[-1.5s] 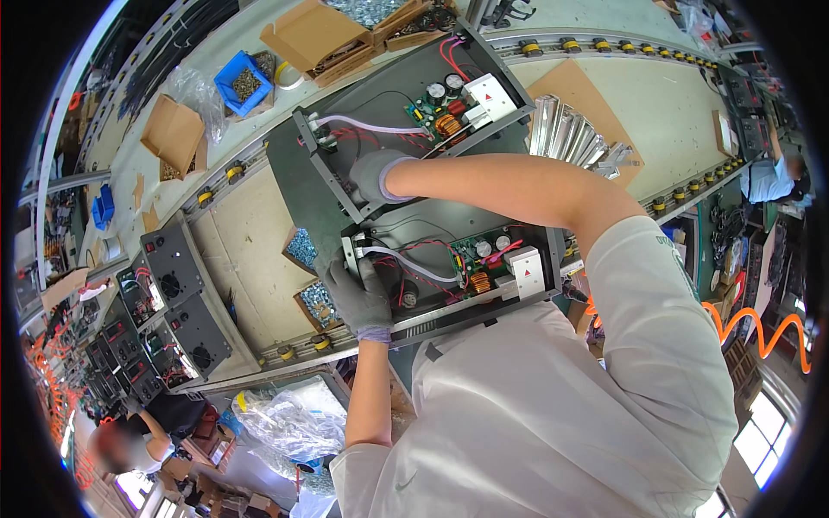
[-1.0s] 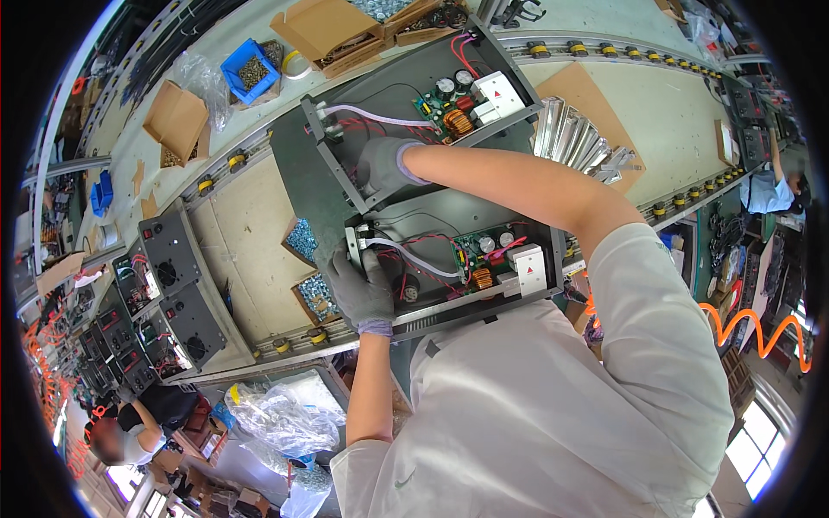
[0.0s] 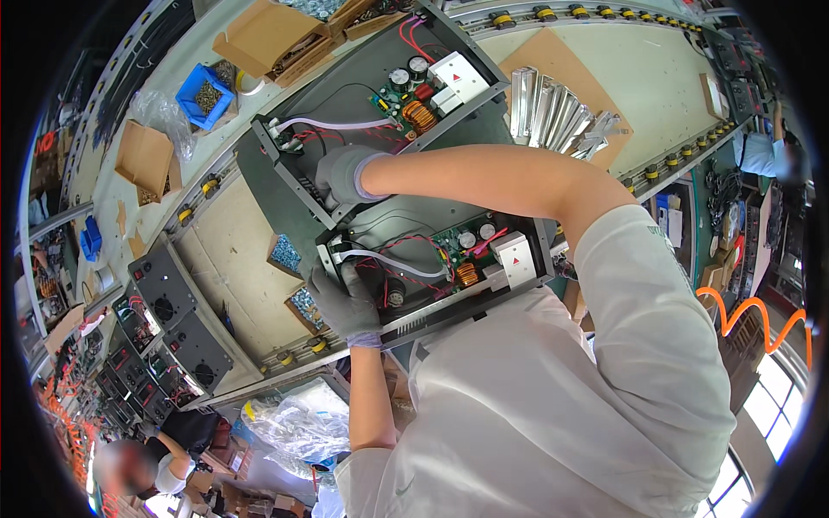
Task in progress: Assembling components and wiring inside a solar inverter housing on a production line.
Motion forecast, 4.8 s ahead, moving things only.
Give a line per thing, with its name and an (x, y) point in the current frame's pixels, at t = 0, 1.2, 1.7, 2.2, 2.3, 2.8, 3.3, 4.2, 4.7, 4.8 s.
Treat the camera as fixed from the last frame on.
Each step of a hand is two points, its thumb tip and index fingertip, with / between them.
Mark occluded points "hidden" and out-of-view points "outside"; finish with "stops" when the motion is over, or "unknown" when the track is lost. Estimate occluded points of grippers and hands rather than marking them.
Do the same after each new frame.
flat silver metal strip: hidden hidden hidden hidden hidden hidden hidden (291, 204) (283, 220) (283, 223)
left hand: (349, 262)/(318, 258) (351, 262)/(320, 261) (351, 263)/(321, 260) (345, 266)/(317, 261) (355, 261)/(325, 248) (349, 188)/(342, 172) (335, 177)/(323, 159) (267, 215)/(283, 197) (307, 218)/(307, 212) (307, 220)/(305, 211)
right hand: (334, 203)/(325, 194) (338, 207)/(333, 193) (337, 206)/(338, 190) (351, 192)/(348, 185) (344, 184)/(340, 176) (343, 171)/(334, 167) (351, 165)/(343, 156) (279, 186)/(275, 172) (305, 220)/(293, 208) (306, 224)/(296, 212)

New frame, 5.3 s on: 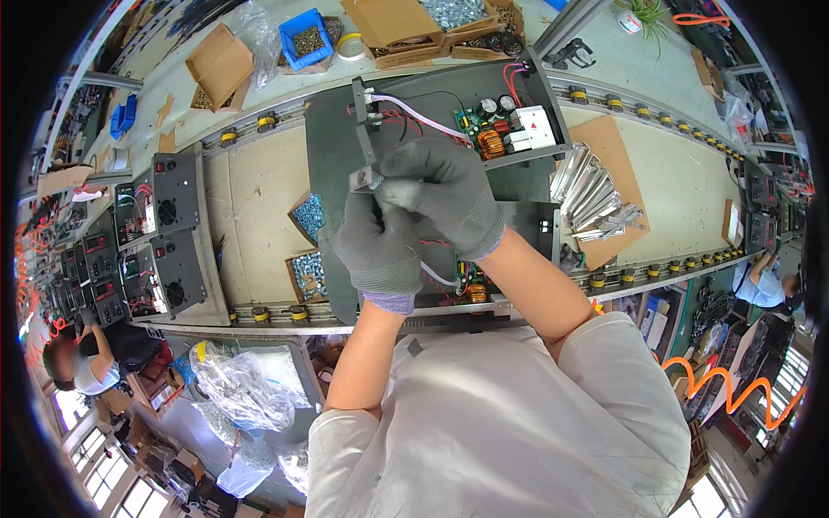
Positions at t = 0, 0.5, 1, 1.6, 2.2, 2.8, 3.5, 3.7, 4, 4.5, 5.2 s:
flat silver metal strip: (364, 179) (370, 187) (388, 166) (478, 145) (476, 158) (472, 161) (475, 162) (479, 161) (478, 162) (475, 165) (475, 155)
left hand: (385, 194)/(382, 190) (388, 204)/(385, 194) (425, 208)/(415, 194) (391, 202)/(355, 176) (399, 203)/(358, 176) (401, 203)/(359, 173) (401, 204)/(359, 173) (402, 203)/(361, 173) (402, 203)/(360, 174) (402, 203)/(360, 175) (304, 202)/(305, 194)
right hand: (389, 193)/(390, 177) (389, 202)/(397, 182) (398, 174)/(397, 160) (395, 177)/(398, 171) (387, 184)/(388, 177) (384, 184)/(388, 180) (380, 178)/(390, 175) (386, 184)/(389, 178) (386, 186)/(389, 179) (384, 178)/(385, 174) (397, 175)/(402, 175)

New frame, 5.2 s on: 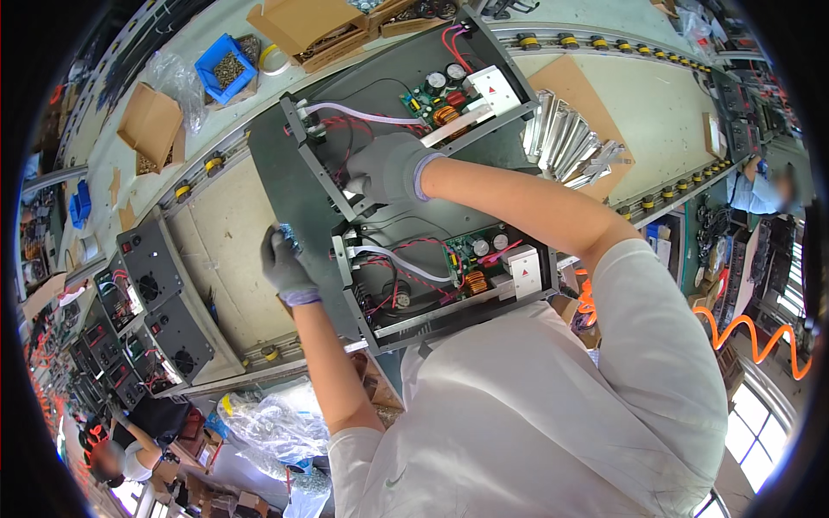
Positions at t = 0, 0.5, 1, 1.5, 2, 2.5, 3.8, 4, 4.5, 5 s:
flat silver metal strip: (434, 137) (440, 137) (439, 136) (410, 159) stops
red and silver pneumatic screwdriver: hidden hidden hidden hidden (551, 271) (623, 310) (618, 351) (619, 354) (613, 333) (601, 332)
left hand: (275, 237)/(273, 228) (294, 235)/(288, 218) (281, 237)/(282, 234) (246, 296)/(258, 299) (388, 278)/(398, 259) (442, 274)/(449, 270) (465, 299)/(477, 306) (462, 298)/(476, 300) (475, 284)/(456, 278) (474, 284)/(456, 281)
right hand: (357, 186)/(363, 182) (362, 185)/(368, 180) (364, 187)/(365, 177) (550, 288)/(546, 280) (540, 276)/(559, 269) (640, 301)/(646, 272) (643, 353)/(657, 319) (645, 355)/(661, 324) (623, 333)/(640, 301) (592, 328)/(609, 304)

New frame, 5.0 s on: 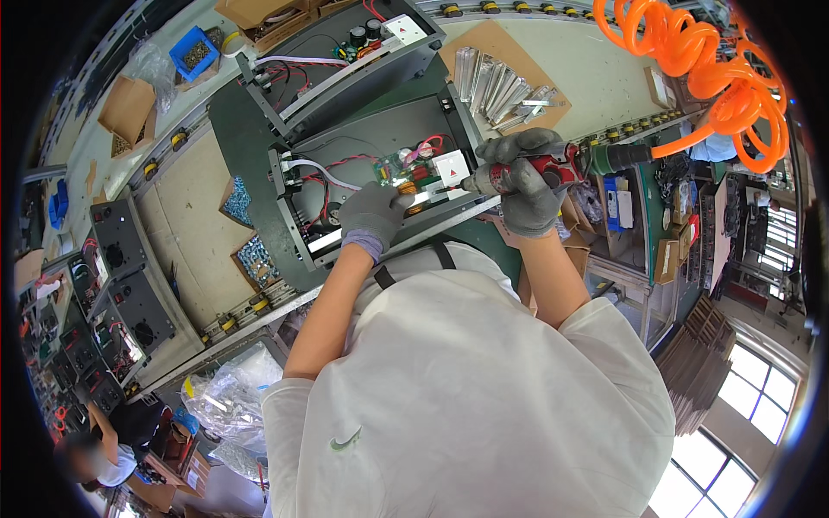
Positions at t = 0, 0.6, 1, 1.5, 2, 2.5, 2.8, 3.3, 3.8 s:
red and silver pneumatic screwdriver: (528, 174) (512, 185) (507, 190) (506, 191) (522, 198) (528, 189) (542, 179) (529, 190) (517, 182)
left hand: (409, 198)/(392, 203) (413, 196)/(394, 200) (385, 182)/(384, 172) (389, 183)/(395, 176) (374, 182)/(389, 199) (374, 179)/(397, 186) (383, 196)/(397, 190) (390, 200)/(396, 186) (399, 186)/(411, 190)
right hand: (515, 168)/(525, 142) (471, 198)/(480, 177) (465, 202)/(475, 183) (461, 196)/(468, 172) (535, 210)/(542, 155) (540, 191)/(554, 148) (522, 176)/(537, 144) (484, 191)/(502, 167) (469, 189)/(484, 167)

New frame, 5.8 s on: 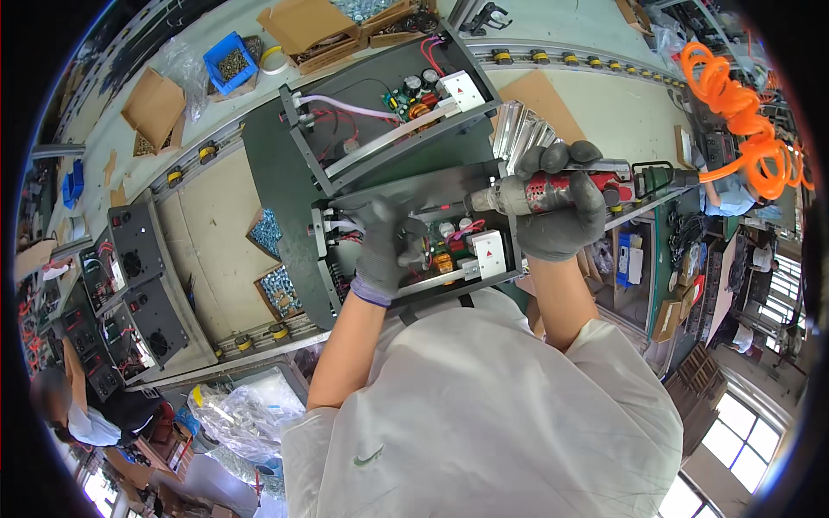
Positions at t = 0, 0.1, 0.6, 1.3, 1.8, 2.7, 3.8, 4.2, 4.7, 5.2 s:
flat silver metal strip: (385, 139) (385, 139) (403, 129) (406, 129) (388, 137) stops
red and silver pneumatic screwdriver: (554, 190) (561, 153) (538, 77) (515, 58) (504, 50) (504, 69) (541, 104) (541, 58) (535, 60) (520, 48)
left hand: (396, 203)/(412, 216) (379, 165)/(385, 173) (387, 128)/(376, 127) (390, 132)/(377, 130) (397, 136)/(400, 127) (387, 165)/(399, 166) (371, 161)/(417, 171) (402, 187)/(424, 193) (407, 200)/(416, 194) (407, 197)/(417, 190)
right hand: (579, 184)/(580, 148) (574, 141)/(575, 111) (523, 64)/(531, 45) (486, 52)/(490, 37) (470, 55)/(474, 42) (468, 66)/(471, 43) (548, 83)/(542, 54) (516, 50)/(524, 32) (514, 50)/(520, 32) (496, 43)/(498, 30)

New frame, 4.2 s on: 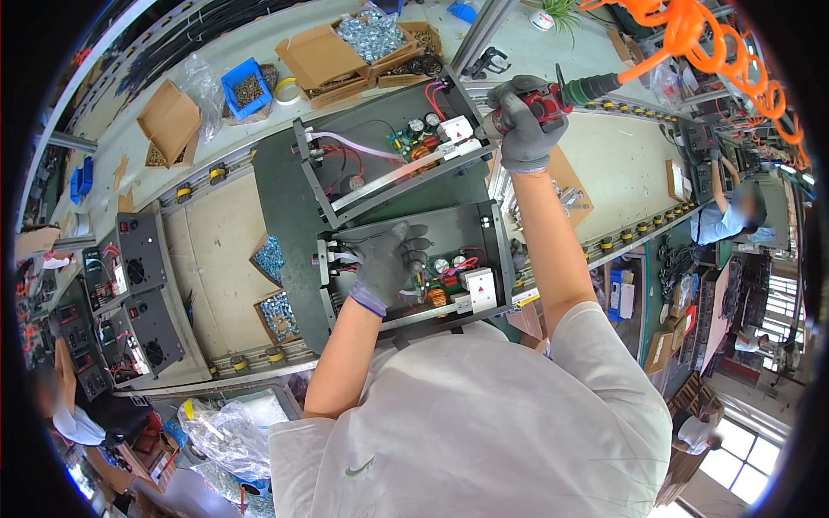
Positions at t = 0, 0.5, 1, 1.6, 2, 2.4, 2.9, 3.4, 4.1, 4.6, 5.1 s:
red and silver pneumatic screwdriver: (534, 106) (528, 108) (515, 97) (504, 88) (518, 92) (500, 174) (446, 280) (458, 302) (444, 303) (440, 305) (435, 304)
left hand: (403, 223)/(422, 230) (406, 236)/(415, 230) (406, 234)/(416, 227) (284, 240)/(291, 227) (269, 250)/(269, 249) (325, 240)/(297, 210) (421, 308)/(408, 283) (423, 333)/(406, 298) (388, 355)/(324, 305) (388, 349)/(325, 305) (388, 348)/(325, 307)
right hand: (511, 99)/(520, 81) (509, 99)/(516, 81) (493, 93)/(496, 80) (482, 87)/(485, 75) (498, 82)/(503, 67) (508, 165)/(492, 140) (446, 324)/(447, 302) (461, 326)/(458, 295) (450, 322)/(446, 295) (443, 321)/(439, 295) (437, 324)/(433, 296)

